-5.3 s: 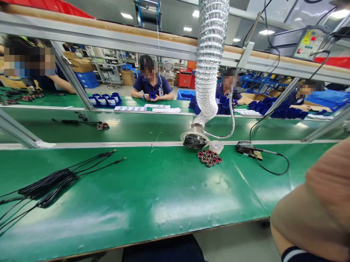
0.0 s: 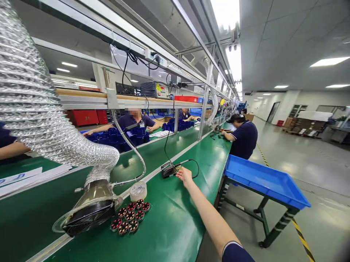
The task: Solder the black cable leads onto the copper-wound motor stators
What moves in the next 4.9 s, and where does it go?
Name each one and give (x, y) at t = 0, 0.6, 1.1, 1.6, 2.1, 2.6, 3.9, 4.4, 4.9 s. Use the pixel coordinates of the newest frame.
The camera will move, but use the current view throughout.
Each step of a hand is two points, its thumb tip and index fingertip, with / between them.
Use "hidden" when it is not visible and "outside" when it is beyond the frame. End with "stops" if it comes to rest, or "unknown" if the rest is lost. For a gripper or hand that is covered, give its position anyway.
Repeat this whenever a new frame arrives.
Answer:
soldering iron: (175, 167) (177, 167) (184, 169) (177, 182) (154, 219) (133, 246) outside outside outside
right hand: (181, 164)/(179, 167) (179, 161)/(178, 164) (182, 167)/(184, 168) (173, 180)/(173, 176) (145, 217)/(141, 208) (125, 242)/(128, 226) outside outside outside

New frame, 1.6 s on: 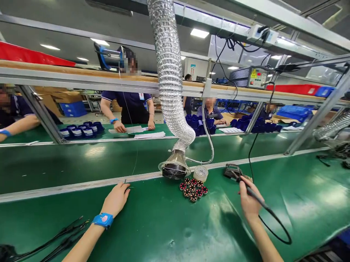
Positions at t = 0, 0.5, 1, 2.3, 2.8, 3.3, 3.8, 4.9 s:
soldering iron: (246, 188) (214, 203) (194, 209) (145, 216) (150, 214) (153, 212) stops
solder wire: (137, 149) (138, 157) (128, 155) (129, 148) (128, 145) (125, 144) (127, 140) (123, 140)
left hand: (129, 187)/(130, 187) (137, 211)/(137, 220) (147, 224)/(148, 229) (135, 209)/(141, 214) (139, 208)/(143, 215) (137, 210)/(143, 212) (137, 215)/(141, 217) (140, 215)/(139, 220)
right hand: (242, 182)/(241, 178) (207, 196)/(204, 186) (190, 201)/(192, 191) (147, 221)/(135, 209) (149, 219)/(140, 205) (147, 219)/(143, 202) (145, 216)/(144, 203) (146, 220)/(143, 203)

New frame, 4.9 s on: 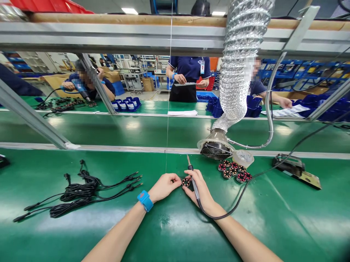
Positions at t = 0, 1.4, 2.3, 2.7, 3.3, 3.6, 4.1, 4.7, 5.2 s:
solder wire: (168, 109) (169, 107) (167, 125) (155, 118) (138, 108) (135, 111) (151, 117) (158, 117) (162, 112)
coiled black cable: hidden hidden hidden hidden hidden hidden hidden (117, 188) (113, 182)
bundle of black cables: (78, 195) (78, 195) (78, 195) (77, 200) (80, 201) (88, 204) (97, 213) stops
left hand: (184, 182)/(181, 185) (182, 177)/(182, 182) (171, 170)/(175, 177) (124, 183)/(125, 182) (118, 198)/(121, 197) (121, 207)/(127, 202) (144, 212)/(149, 211) (142, 207)/(143, 207) (143, 188)/(142, 190)

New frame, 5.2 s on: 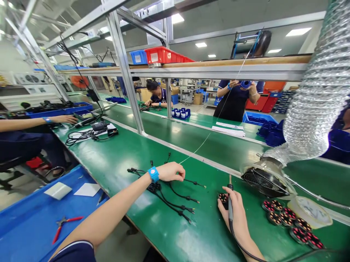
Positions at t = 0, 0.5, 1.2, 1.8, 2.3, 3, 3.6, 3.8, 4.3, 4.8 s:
soldering iron: (230, 204) (230, 203) (232, 200) (237, 200) (239, 201) (237, 201) (234, 201) (234, 200) (234, 203) (257, 209)
solder wire: (214, 125) (219, 128) (231, 122) (233, 118) (238, 118) (229, 118) (231, 131) (229, 133) (227, 138) (224, 126)
coiled black cable: (166, 166) (167, 171) (180, 174) (183, 175) (183, 175) (183, 175) (186, 174) (188, 175) (190, 176) (184, 174)
left hand: (182, 181)/(181, 182) (187, 198)/(184, 195) (217, 190)/(214, 187) (220, 197)/(216, 198) (220, 193)/(219, 196) (219, 194)/(218, 198) (223, 195)/(218, 200) (225, 196)/(217, 201) (226, 196)/(217, 199) (221, 192)/(215, 194)
right hand: (221, 198)/(224, 188) (221, 198)/(223, 188) (224, 201)/(225, 186) (225, 195)/(229, 186) (224, 194)/(232, 187) (223, 195)/(229, 187) (225, 197)/(226, 186) (225, 197)/(226, 186) (224, 198)/(225, 186) (246, 197)/(238, 195)

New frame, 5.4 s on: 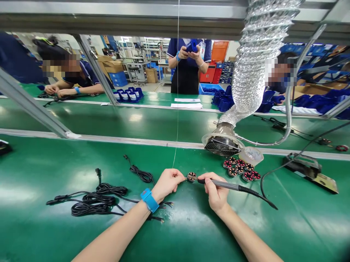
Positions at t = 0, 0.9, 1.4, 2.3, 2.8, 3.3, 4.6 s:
soldering iron: (219, 183) (219, 182) (219, 182) (217, 181) (220, 180) (210, 179) (205, 179)
solder wire: (178, 102) (179, 100) (178, 101) (178, 102) (178, 102) (178, 102) (185, 100)
copper-wound motor stator: (192, 177) (192, 177) (192, 177) (192, 177) (192, 177) (192, 177) (197, 172)
right hand: (207, 178)/(199, 181) (208, 176)/(200, 178) (206, 177)/(198, 179) (204, 176)/(197, 179) (208, 174)/(200, 176) (202, 171)/(197, 165) (198, 176)/(197, 163)

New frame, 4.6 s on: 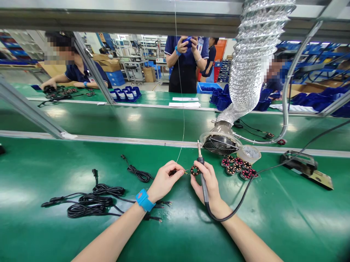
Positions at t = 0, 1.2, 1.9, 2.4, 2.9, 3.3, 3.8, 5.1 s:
soldering iron: (203, 178) (191, 176) (192, 176) (198, 176) (197, 176) (199, 175) (216, 179) (217, 181)
solder wire: (182, 98) (180, 102) (176, 86) (175, 93) (176, 97) (178, 99) stops
copper-wound motor stator: (195, 171) hidden (187, 175) (191, 178) (192, 179) (193, 178) (189, 178) (189, 178)
right hand: (195, 175)/(194, 162) (188, 174)/(183, 163) (187, 176)/(182, 166) (190, 175)/(188, 164) (189, 177)/(187, 164) (191, 176)/(189, 162) (207, 171)/(200, 173) (206, 173)/(199, 177)

